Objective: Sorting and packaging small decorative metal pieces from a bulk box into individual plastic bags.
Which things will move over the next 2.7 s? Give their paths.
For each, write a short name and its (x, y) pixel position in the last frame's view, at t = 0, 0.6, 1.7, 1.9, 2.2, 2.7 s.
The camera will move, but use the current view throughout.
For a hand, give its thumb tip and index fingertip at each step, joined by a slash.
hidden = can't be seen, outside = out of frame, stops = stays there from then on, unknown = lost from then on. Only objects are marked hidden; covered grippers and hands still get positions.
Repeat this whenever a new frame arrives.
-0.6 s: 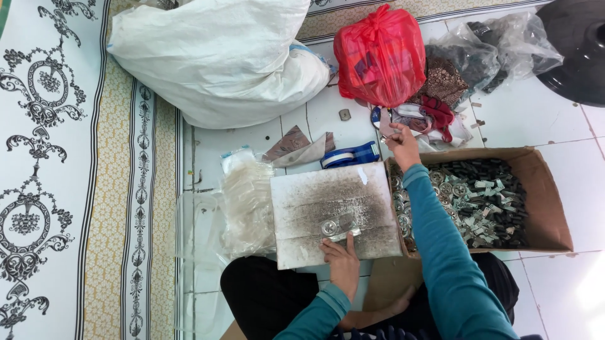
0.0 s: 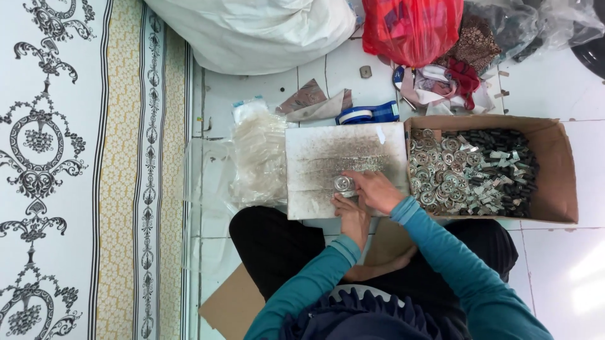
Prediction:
small clear plastic bag with metal pieces: (350, 187) (348, 187) (350, 196) (321, 205) (230, 240) (205, 261)
left hand: (357, 209)/(347, 197) (359, 210)/(346, 199) (330, 200)/(333, 201) (305, 207)/(304, 205) (212, 239)/(208, 233) (201, 275)/(201, 274)
right hand: (359, 191)/(343, 172) (357, 192)/(339, 163) (358, 204)/(361, 189) (333, 205)/(334, 201) (244, 242)/(244, 238) (215, 260)/(219, 256)

